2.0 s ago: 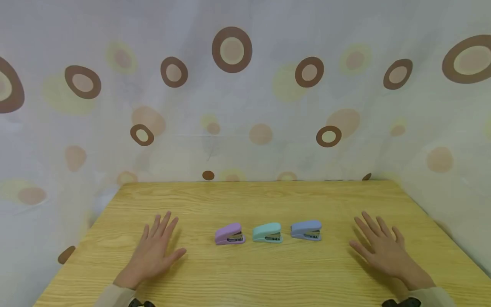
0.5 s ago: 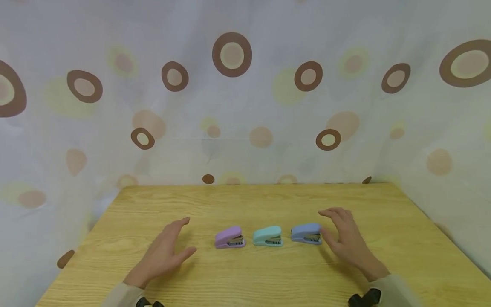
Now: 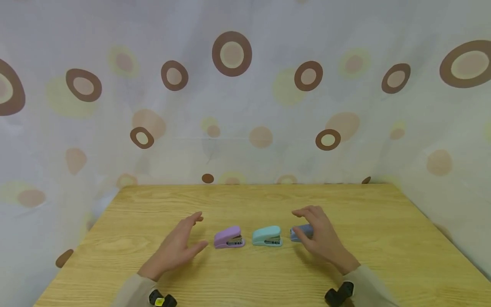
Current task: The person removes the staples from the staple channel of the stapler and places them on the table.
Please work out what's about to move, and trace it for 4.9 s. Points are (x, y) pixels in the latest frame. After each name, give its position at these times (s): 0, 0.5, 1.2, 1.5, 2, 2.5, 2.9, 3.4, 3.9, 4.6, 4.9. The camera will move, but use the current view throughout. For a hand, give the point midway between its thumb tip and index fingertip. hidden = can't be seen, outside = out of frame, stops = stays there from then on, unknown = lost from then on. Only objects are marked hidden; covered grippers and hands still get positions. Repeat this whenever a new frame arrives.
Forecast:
purple stapler: (229, 239) (229, 239) (229, 239) (229, 239) (230, 237) (230, 238) (231, 238) (228, 238) (224, 239) (218, 240) (217, 241)
left hand: (211, 224) (221, 224) (239, 221) (240, 224) (242, 228) (240, 231) (242, 231) (237, 229) (227, 226) (208, 232) (209, 233)
right hand: (297, 218) (275, 217) (255, 225) (249, 226) (247, 232) (247, 240) stops

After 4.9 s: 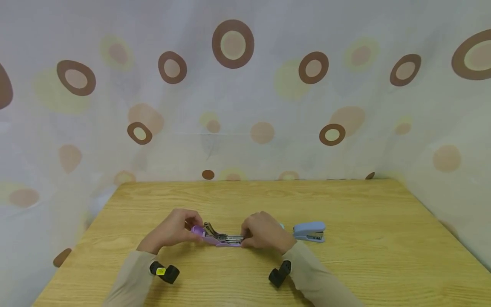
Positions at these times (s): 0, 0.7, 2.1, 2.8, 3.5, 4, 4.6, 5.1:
purple stapler: (219, 240) (223, 241) (226, 242) stops
left hand: (210, 231) (229, 230) (230, 238) stops
right hand: (248, 239) (247, 239) (248, 240) (241, 234) (239, 238) (241, 238) (244, 235) (244, 227)

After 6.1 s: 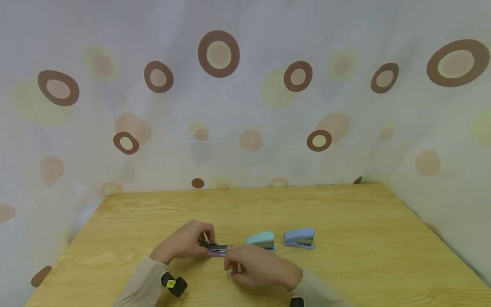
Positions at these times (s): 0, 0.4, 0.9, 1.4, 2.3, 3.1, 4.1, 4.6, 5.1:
purple stapler: (216, 250) (218, 249) (193, 246) stops
left hand: (218, 245) (220, 242) (230, 235) (242, 232) (262, 230) (272, 233) (275, 235) (272, 235) (267, 232)
right hand: (235, 269) (244, 288) (245, 291) (255, 254) (275, 224) (275, 241) stops

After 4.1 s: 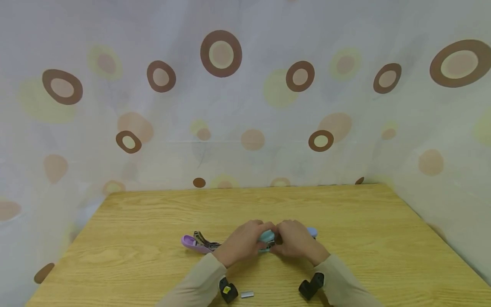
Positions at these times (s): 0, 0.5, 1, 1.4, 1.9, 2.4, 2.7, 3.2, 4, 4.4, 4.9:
mint green stapler: (267, 240) (266, 240) (262, 241) (261, 243) (259, 244) (254, 245) (251, 246) (250, 246) (258, 248) stops
left hand: (276, 235) (273, 235) (268, 232) (261, 232) (256, 233) (243, 235) (239, 237) (242, 234) (258, 240) stops

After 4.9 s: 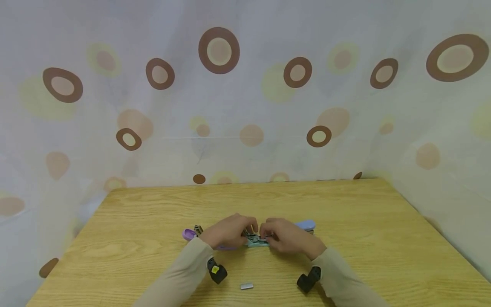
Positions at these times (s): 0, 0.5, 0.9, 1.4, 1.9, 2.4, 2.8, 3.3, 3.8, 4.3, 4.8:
mint green stapler: (255, 241) (256, 241) (256, 240) (255, 240) (253, 240) (252, 241) (251, 240) (252, 240) (242, 237) (251, 238) (252, 239)
silver staple strip: hidden hidden hidden hidden hidden hidden hidden (264, 233) (251, 252) hidden hidden
right hand: (269, 235) (273, 235) (270, 233) (272, 236) (269, 235) (271, 237) (269, 236) (268, 229) (257, 249) (254, 266) (255, 271)

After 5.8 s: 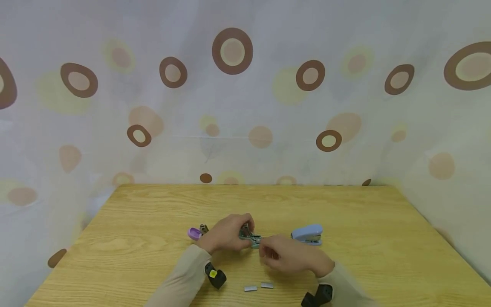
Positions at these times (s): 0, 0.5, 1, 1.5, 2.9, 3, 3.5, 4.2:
blue stapler: (307, 235) (307, 235) (307, 235) (320, 236) (324, 238) stops
left hand: (258, 233) (265, 224) (283, 224) (303, 226) (321, 232) stops
right hand: (267, 255) (294, 226) (317, 221) (322, 231) (319, 239) stops

